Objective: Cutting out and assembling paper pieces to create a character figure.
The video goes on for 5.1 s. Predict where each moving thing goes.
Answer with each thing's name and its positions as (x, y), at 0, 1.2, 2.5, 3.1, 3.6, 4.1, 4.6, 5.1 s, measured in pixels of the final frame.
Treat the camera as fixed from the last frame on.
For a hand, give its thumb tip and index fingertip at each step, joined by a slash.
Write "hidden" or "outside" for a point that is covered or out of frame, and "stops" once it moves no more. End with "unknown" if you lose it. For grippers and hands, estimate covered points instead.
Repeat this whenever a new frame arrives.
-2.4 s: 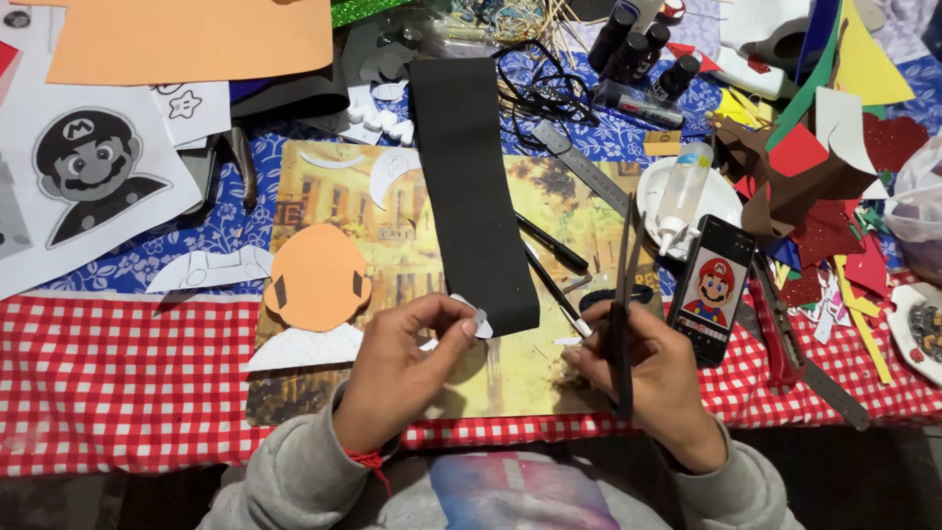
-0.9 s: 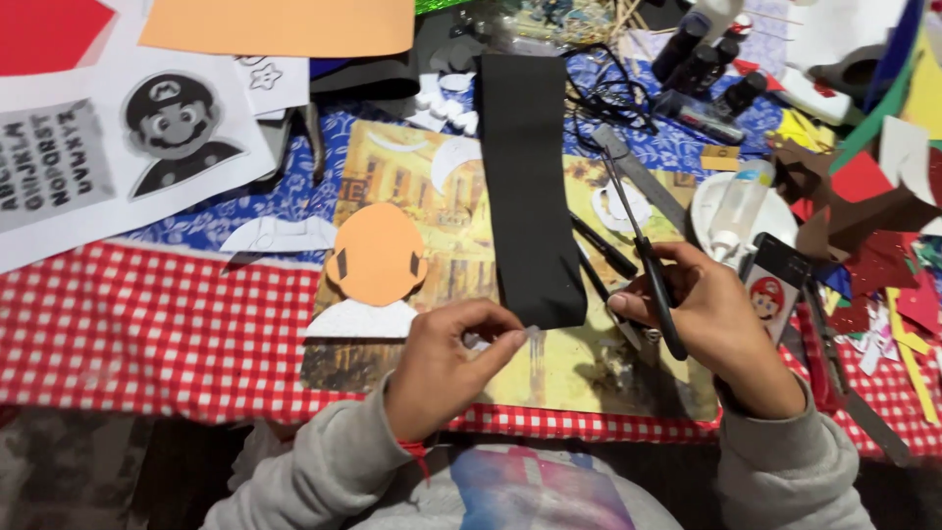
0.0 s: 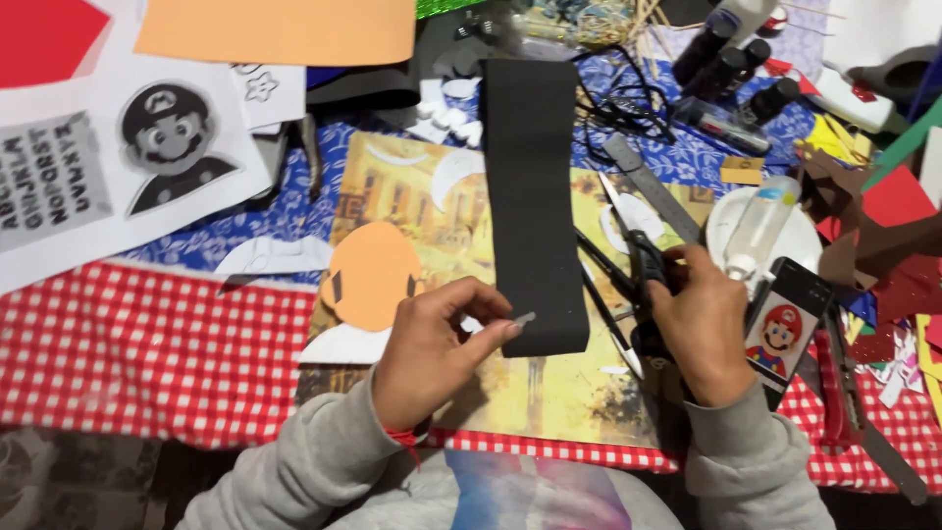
white paper mustache template: (521, 319) (529, 325) (516, 349) stops
left hand: (512, 326)/(504, 313) (482, 303)/(487, 284) (514, 411)/(520, 382) (541, 426)/(526, 356) (537, 419)/(525, 362) (529, 411)/(511, 356) (530, 413)/(516, 356) (545, 415)/(532, 351)
right hand: (655, 278)/(674, 252) (561, 332)/(557, 316) (544, 342)/(546, 335) (543, 340)/(544, 331) (538, 346)/(547, 335) (540, 347)/(545, 334) (537, 345)/(546, 334) (553, 330)/(557, 311)

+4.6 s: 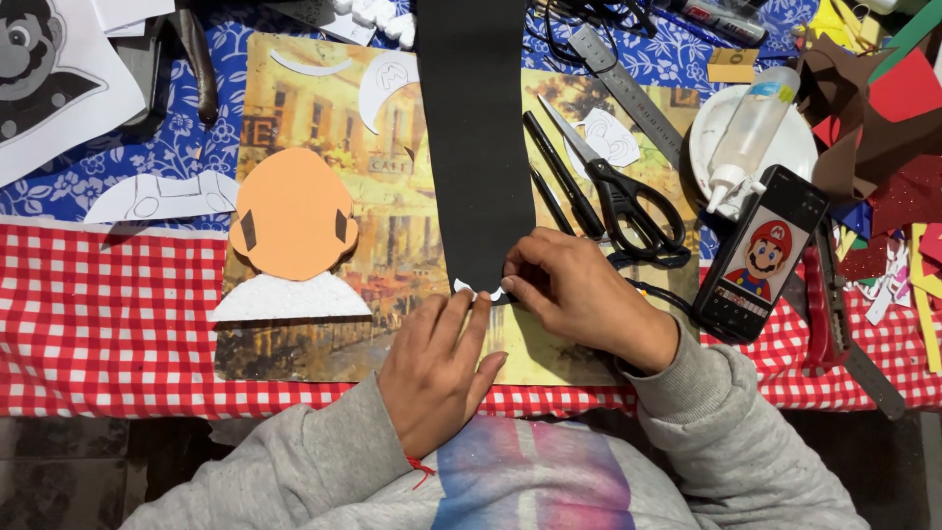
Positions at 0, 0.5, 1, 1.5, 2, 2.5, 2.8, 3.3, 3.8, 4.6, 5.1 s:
black pen with white cap: (552, 203) (552, 203) (552, 203) (557, 212) (580, 292) (570, 281) (565, 277) (552, 278) stops
left hand: (499, 359)/(481, 299) (516, 360)/(499, 291) (515, 359)/(499, 290) (513, 357)/(500, 289) (511, 357)/(499, 287) (508, 370)/(471, 328) (513, 367)/(469, 328) (514, 369)/(476, 319) stops
right hand: (505, 283)/(514, 270) (522, 266)/(526, 242) (576, 210)/(589, 189) (561, 234)/(582, 215) (576, 265)/(566, 223) (510, 286)/(499, 272) (503, 289)/(502, 273) stops

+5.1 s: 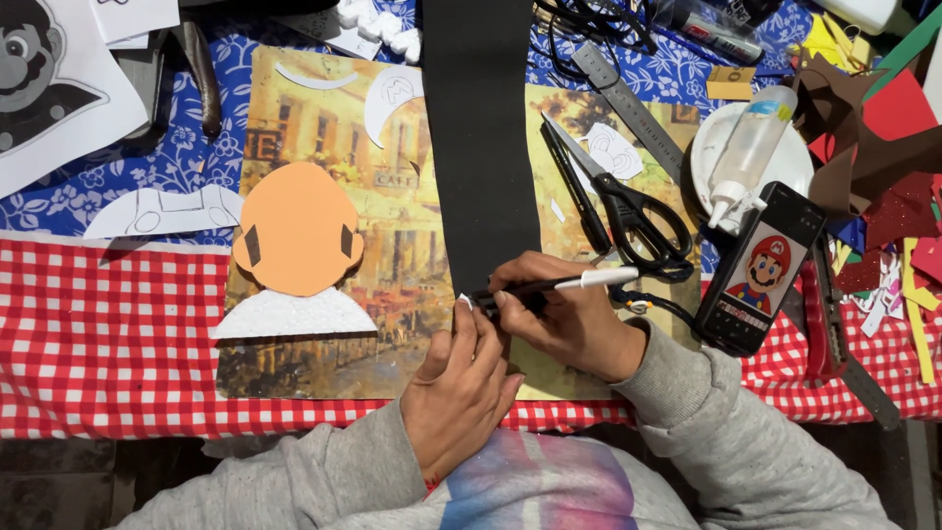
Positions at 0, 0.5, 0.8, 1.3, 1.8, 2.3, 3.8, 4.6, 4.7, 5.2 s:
black pen with white cap: (555, 284) (562, 274) (561, 274) (559, 274) (557, 269) (562, 263) (560, 255) stops
right hand: (500, 299)/(497, 285) (505, 295)/(502, 281) (506, 294)/(503, 280) (505, 294)/(502, 278) (506, 294)/(503, 282) (514, 291)/(508, 282) stops

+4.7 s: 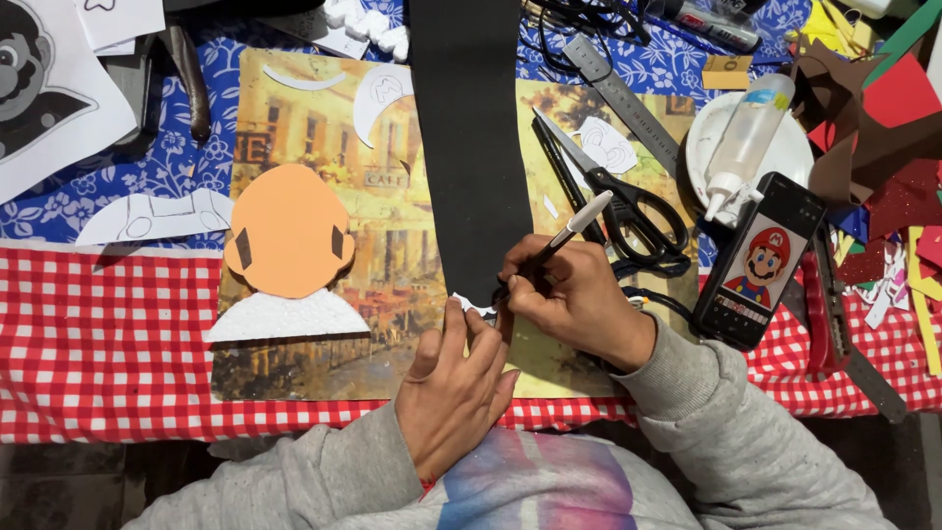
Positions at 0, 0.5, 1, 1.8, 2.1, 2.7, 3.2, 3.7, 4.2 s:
black pen with white cap: (555, 244) (556, 250) (561, 246) (610, 281) (611, 279) (618, 275) (641, 277) (621, 281) (613, 287)
left hand: (510, 373)/(479, 324) (509, 372)/(478, 323) (507, 372)/(486, 310) (514, 371)/(504, 300) (514, 370)/(505, 299) (516, 370)/(504, 298) (514, 368)/(504, 298) (515, 367)/(503, 327) (514, 366)/(501, 331)
right hand: (515, 282)/(510, 274) (512, 286)/(507, 277) (520, 277)/(515, 269) (547, 292)/(546, 283) (550, 286)/(549, 280) (553, 281)/(552, 274) (571, 276)/(574, 269) (557, 282)/(558, 275) (550, 289)/(550, 278)

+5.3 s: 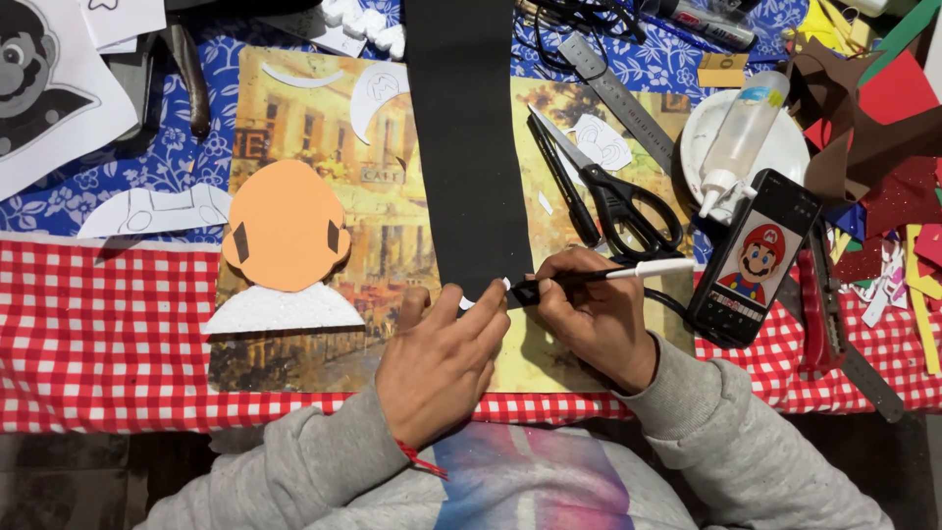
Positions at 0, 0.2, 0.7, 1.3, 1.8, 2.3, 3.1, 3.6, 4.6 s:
white paper mustache template: (469, 303) (465, 300) (465, 299) (467, 299) (468, 299) (475, 300) (486, 302) stops
black pen with white cap: (603, 274) (606, 272) (600, 272) (602, 268) (567, 339) (557, 337) (560, 338) (625, 342) (597, 324)
left hand: (488, 356)/(496, 321) (485, 338)/(496, 310) (486, 338)/(496, 307) (488, 336)/(496, 308) (485, 338)/(498, 308) (481, 340)/(501, 297) (477, 304)/(492, 291) (476, 314)/(494, 302) (469, 312)/(488, 302)
right hand: (545, 283)/(543, 276) (546, 277)/(544, 275) (542, 285)/(540, 277) (543, 280)/(542, 275) (545, 320)/(522, 286) (536, 323)/(517, 288) (542, 322)/(519, 286) (561, 311)/(551, 287) (520, 318)/(518, 303)

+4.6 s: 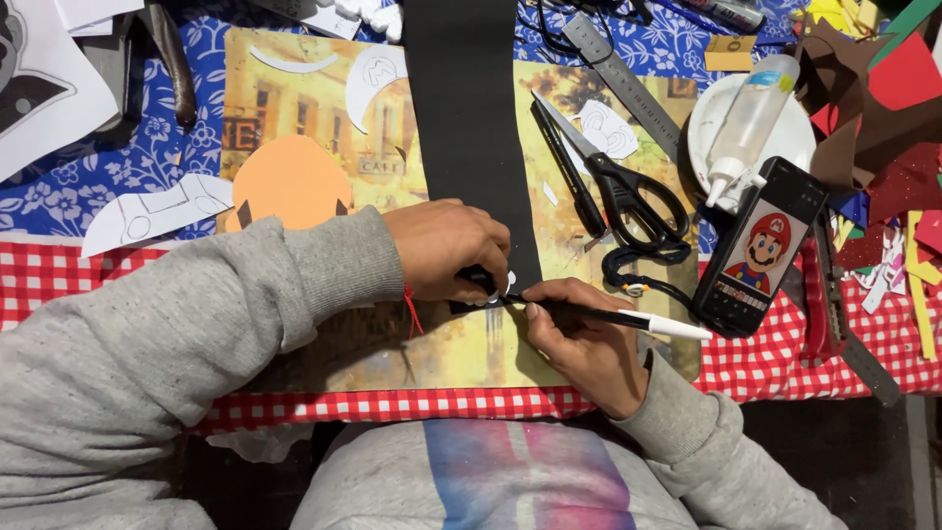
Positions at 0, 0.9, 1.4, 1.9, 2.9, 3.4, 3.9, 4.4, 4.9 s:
black pen with white cap: (609, 317) (619, 308) (615, 307) (604, 313) (601, 314) (591, 317) (600, 309) (595, 308) (588, 309)
right hand: (530, 311)/(528, 295) (536, 303)/(536, 288) (538, 301)/(537, 288) (529, 309)/(528, 293) (527, 313)/(523, 300) (517, 319)/(513, 303) (525, 310)/(523, 296) (517, 311)/(515, 299) (513, 316)/(509, 300)

